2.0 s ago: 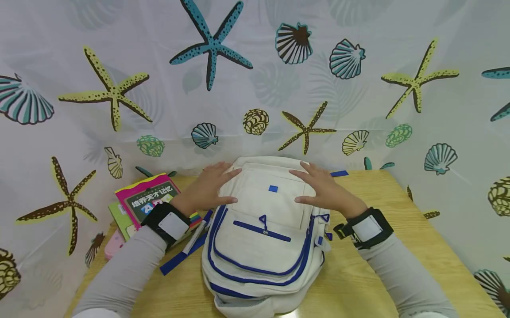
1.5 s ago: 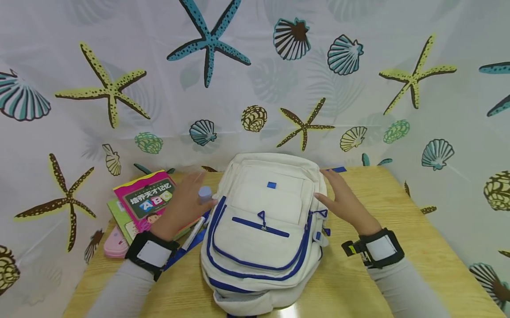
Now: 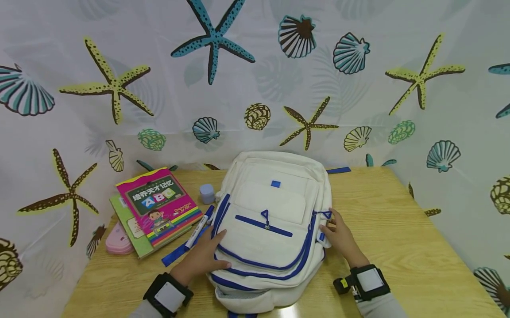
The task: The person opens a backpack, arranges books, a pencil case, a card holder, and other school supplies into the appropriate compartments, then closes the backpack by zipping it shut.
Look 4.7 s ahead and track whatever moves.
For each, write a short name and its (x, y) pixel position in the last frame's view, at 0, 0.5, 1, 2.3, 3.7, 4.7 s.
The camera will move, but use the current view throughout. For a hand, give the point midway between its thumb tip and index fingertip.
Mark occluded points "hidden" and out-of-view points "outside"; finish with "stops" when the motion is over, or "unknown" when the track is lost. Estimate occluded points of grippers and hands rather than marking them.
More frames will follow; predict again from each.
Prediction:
right hand: (323, 214) (329, 218) (330, 220) (329, 236) (335, 237) (336, 236)

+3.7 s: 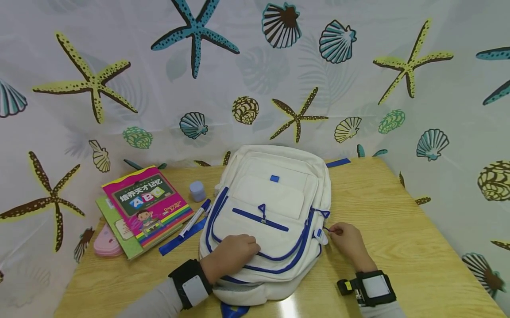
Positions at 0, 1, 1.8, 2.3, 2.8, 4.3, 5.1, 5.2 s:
left hand: (260, 248) (258, 231) stops
right hand: (327, 229) (328, 228) (327, 234) (328, 242) (327, 250) (315, 265) (302, 270) (301, 271)

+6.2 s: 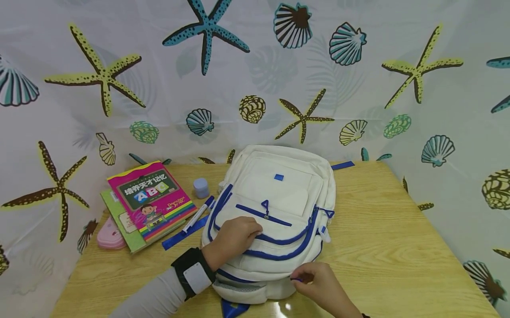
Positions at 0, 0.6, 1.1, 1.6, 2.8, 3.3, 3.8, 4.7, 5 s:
left hand: (263, 229) (263, 231) (263, 232) (263, 233) (264, 241) (280, 287) (282, 294) (285, 291) (288, 300)
right hand: (291, 275) (278, 280) (267, 281) (269, 284) (289, 260) (286, 255) stops

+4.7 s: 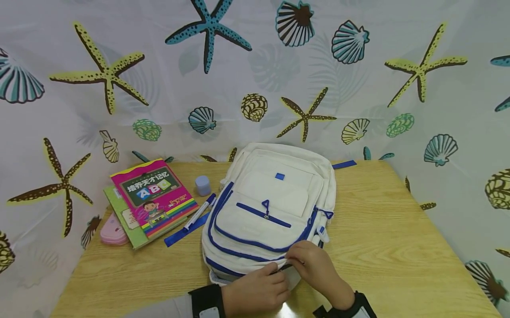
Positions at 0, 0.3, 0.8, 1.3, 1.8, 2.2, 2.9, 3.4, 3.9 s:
left hand: (285, 289) (288, 297) (274, 290) (259, 286) (250, 282) (239, 280) (223, 275) (216, 272) (205, 267)

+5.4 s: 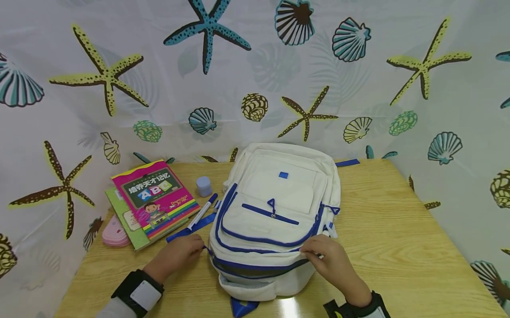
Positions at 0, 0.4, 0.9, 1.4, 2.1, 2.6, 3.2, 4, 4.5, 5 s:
left hand: (207, 248) (209, 243) (214, 237) (215, 235) (216, 219) (218, 207) (221, 202) (221, 197) (169, 190) (155, 204)
right hand: (301, 249) (303, 247) (309, 245) (312, 242) (318, 229) (319, 213) (318, 197) (312, 195) (316, 188) (316, 185)

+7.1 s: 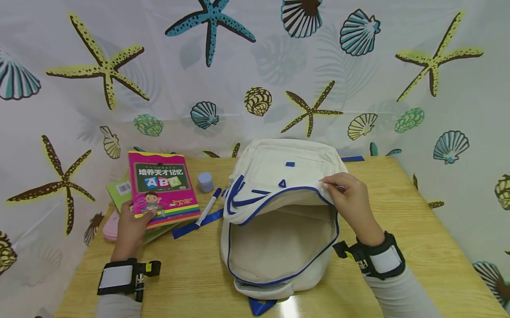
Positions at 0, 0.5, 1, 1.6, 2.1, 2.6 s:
pink ABC book: (163, 187) (162, 208) (179, 235) (182, 247) (189, 252) (200, 259)
left hand: (152, 202) (146, 219) (156, 239) (155, 247) (162, 248) (176, 251)
right hand: (323, 181) (323, 176) (325, 171) (325, 168) (325, 167) (325, 163)

